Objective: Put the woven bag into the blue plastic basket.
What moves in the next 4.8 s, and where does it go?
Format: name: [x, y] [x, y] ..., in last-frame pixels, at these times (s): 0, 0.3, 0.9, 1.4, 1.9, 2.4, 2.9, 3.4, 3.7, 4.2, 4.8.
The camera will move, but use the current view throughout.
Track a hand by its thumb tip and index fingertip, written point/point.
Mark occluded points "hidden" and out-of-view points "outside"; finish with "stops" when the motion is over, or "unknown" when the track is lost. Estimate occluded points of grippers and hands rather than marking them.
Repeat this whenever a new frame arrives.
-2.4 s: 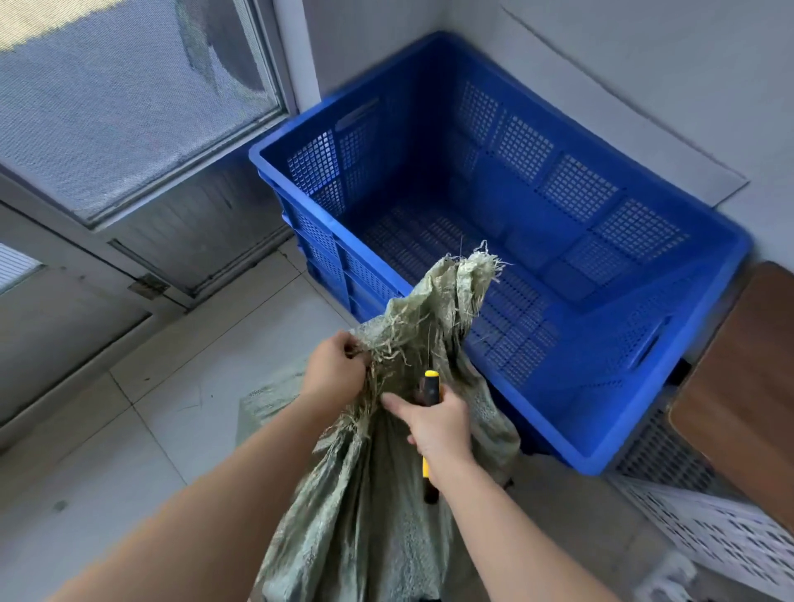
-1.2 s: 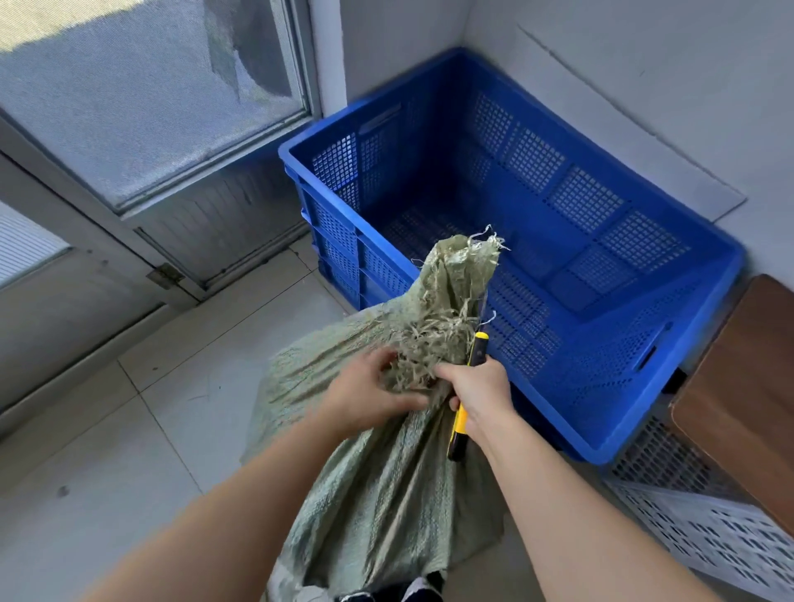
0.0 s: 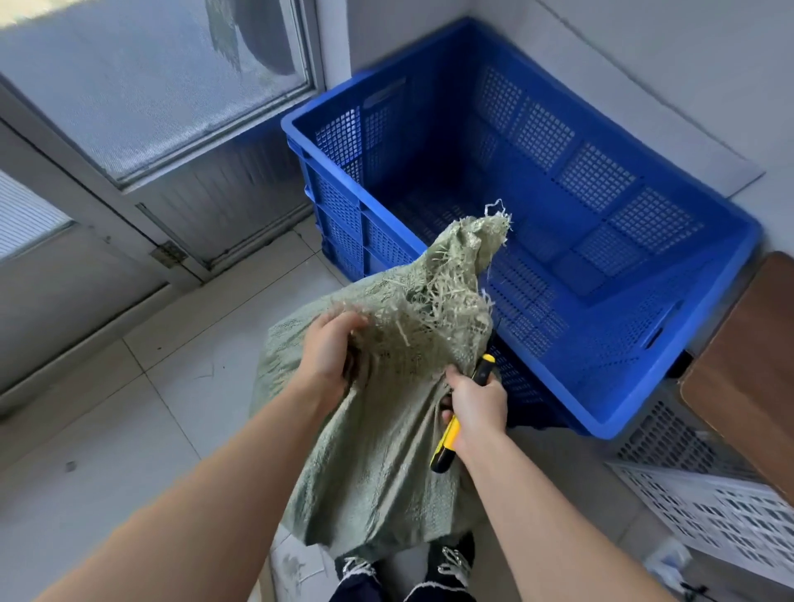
green woven bag: [378, 410] [370, 400] [350, 381] [356, 398] [361, 400] [310, 405] [241, 415] [272, 317] [355, 246] [414, 185] [442, 165]
yellow and black utility knife: [462, 416] [454, 410] [420, 425] [425, 397] [433, 389] [426, 355] [387, 329] [476, 230] [556, 178] [591, 183] [606, 191]
left hand: [365, 322]/[368, 314] [336, 398]/[340, 373] [376, 386]/[388, 385] [312, 475]/[287, 423] [249, 418]/[265, 401] [169, 345]/[197, 326] [25, 269]/[74, 239] [26, 53]/[83, 27] outside outside outside
right hand: [449, 367]/[458, 375] [439, 360]/[448, 368] [370, 383]/[384, 385] [393, 358]/[402, 354] [402, 344]/[413, 339] [390, 299]/[403, 296] [343, 259]/[361, 257] [438, 136]/[454, 147] [543, 70]/[541, 120] [588, 98]/[578, 163] [600, 158]/[596, 170]

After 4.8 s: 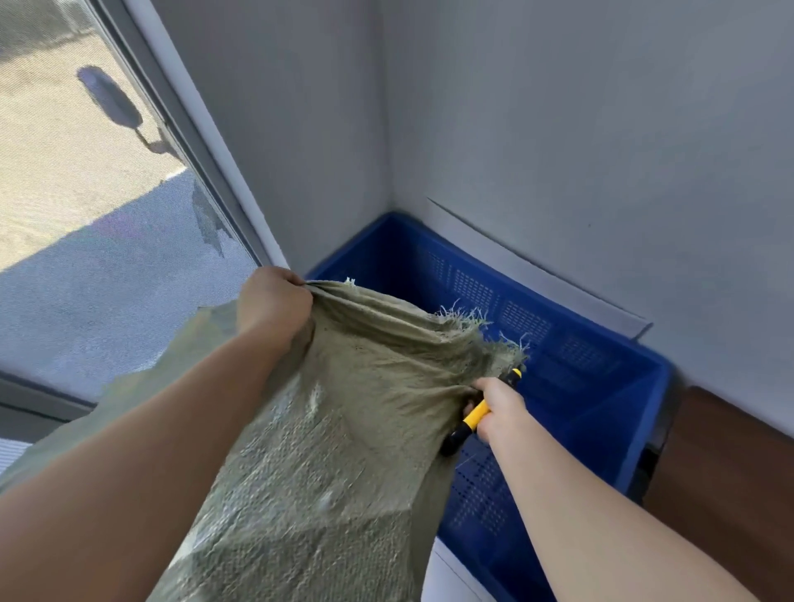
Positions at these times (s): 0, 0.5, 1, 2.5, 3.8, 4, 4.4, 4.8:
green woven bag: [316, 453] [318, 437] [346, 426] [288, 428] [296, 413] [293, 412] [288, 420] [279, 431]
yellow and black utility knife: [480, 411] [476, 412] [435, 350] [426, 277] [426, 295] [382, 328] [415, 317] [433, 312]
left hand: [292, 297]/[315, 290] [326, 281]/[339, 279] [357, 272]/[369, 269] [302, 354]/[275, 343] [314, 292]/[297, 300] [314, 281]/[301, 289] [320, 287]/[316, 291] [277, 330]/[283, 321]
right hand: [467, 386]/[472, 389] [469, 368]/[465, 380] [384, 318]/[399, 330] [402, 291]/[413, 289] [404, 297]/[410, 283] [330, 323]/[362, 322] [382, 307]/[397, 308] [407, 304]/[419, 307]

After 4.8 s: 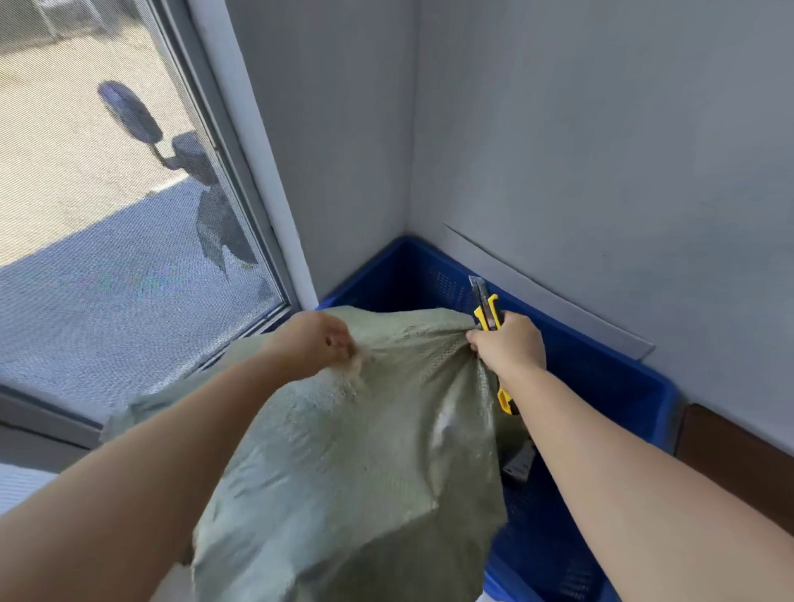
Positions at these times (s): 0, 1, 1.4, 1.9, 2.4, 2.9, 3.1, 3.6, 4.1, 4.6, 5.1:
green woven bag: [354, 453] [370, 474] [361, 471] [365, 478] [378, 481] [400, 446] [408, 438] [440, 409] [447, 377] [446, 361] [463, 340]
yellow and black utility knife: [493, 338] [476, 379] [491, 368] [490, 371] [459, 375] [493, 333] [498, 322] [531, 285] [540, 299] [572, 354] [641, 272]
left hand: [350, 355]/[353, 346] [386, 344]/[386, 332] [347, 385]/[340, 376] [356, 340]/[352, 346] [384, 318]/[382, 325] [398, 356]/[388, 309] [388, 341]/[386, 317] [401, 265]/[409, 271] [420, 234]/[423, 237] [413, 220]/[417, 223] [433, 207]/[434, 212]
right hand: [468, 330]/[478, 333] [444, 376]/[461, 380] [463, 359]/[478, 363] [460, 360]/[469, 363] [427, 383]/[438, 377] [466, 336]/[473, 335] [473, 326]/[479, 325] [505, 286]/[512, 286] [501, 292]/[530, 309] [531, 354]/[555, 361] [618, 259]/[623, 280]

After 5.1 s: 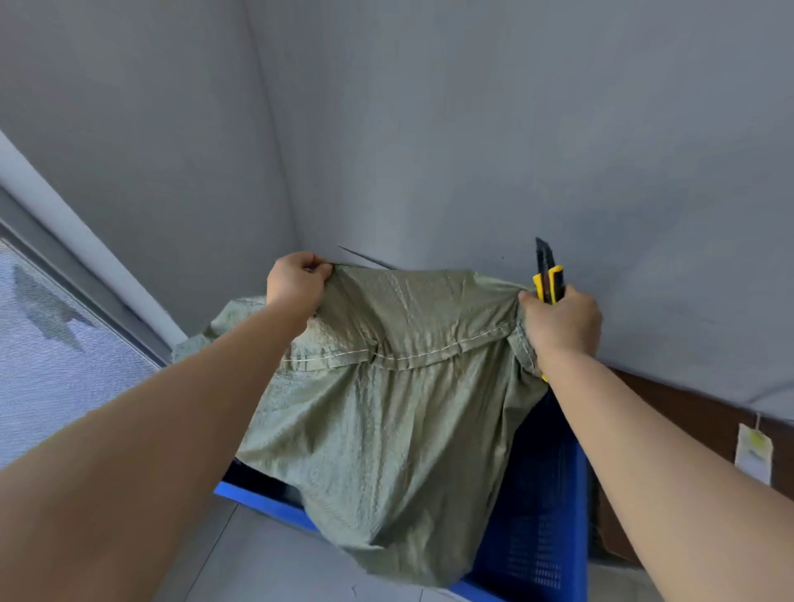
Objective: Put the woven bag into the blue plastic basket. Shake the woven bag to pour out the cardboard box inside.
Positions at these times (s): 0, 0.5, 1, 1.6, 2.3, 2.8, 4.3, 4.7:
green woven bag: [397, 410] [422, 414] [436, 419] [418, 409] [389, 401] [387, 407] [404, 290] [448, 0]
yellow and black utility knife: [550, 298] [557, 282] [563, 290] [607, 284] [560, 317] [605, 287] [725, 6] hidden
left hand: [326, 263]/[329, 268] [346, 414]/[350, 356] [394, 372]/[411, 350] [320, 321]/[334, 330] [314, 257]/[316, 259] [263, 259]/[270, 274] outside unknown
right hand: [526, 287]/[535, 308] [531, 275]/[540, 295] [534, 280]/[545, 301] [575, 272]/[590, 295] [551, 329]/[558, 330] [566, 272]/[586, 286] outside unknown

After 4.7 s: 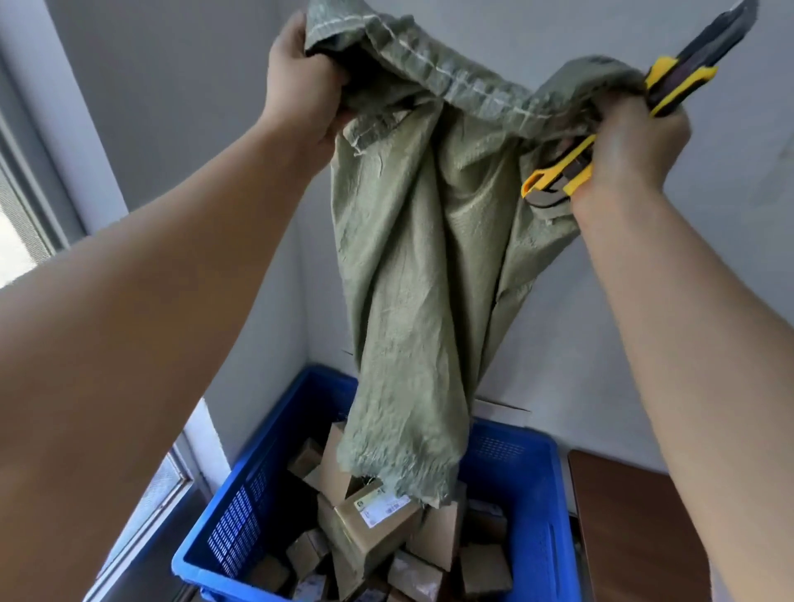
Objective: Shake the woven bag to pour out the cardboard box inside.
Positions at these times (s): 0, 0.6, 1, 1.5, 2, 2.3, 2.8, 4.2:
green woven bag: [428, 248] [420, 263] [404, 375] [394, 408] [395, 412] [397, 430] [395, 417] [545, 431]
yellow and black utility knife: [627, 118] [611, 125] [529, 255] [526, 324] [528, 324] [533, 330] [542, 317] outside
left hand: [342, 94]/[355, 36] [356, 113]/[358, 72] [343, 267]/[347, 249] [307, 321]/[312, 335] [300, 285]/[315, 291] [286, 304]/[299, 313] [273, 294]/[288, 313] unknown
right hand: [600, 104]/[613, 88] [587, 108]/[591, 97] [499, 265]/[515, 244] [501, 315]/[505, 306] [509, 319]/[516, 308] [510, 330]/[519, 319] [523, 320]/[534, 307] outside

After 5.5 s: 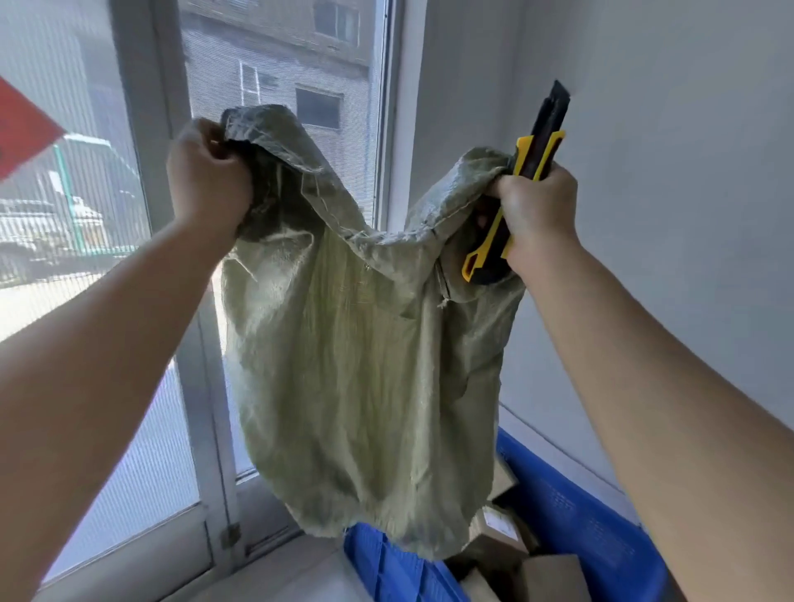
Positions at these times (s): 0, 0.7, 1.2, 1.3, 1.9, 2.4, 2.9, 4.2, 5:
green woven bag: [366, 354] [166, 531] hidden hidden hidden hidden hidden hidden hidden
yellow and black utility knife: [521, 184] [278, 240] outside hidden hidden hidden hidden hidden hidden
left hand: [234, 152]/[239, 137] outside unknown
right hand: [487, 194]/[499, 180] [249, 246]/[245, 222] outside unknown

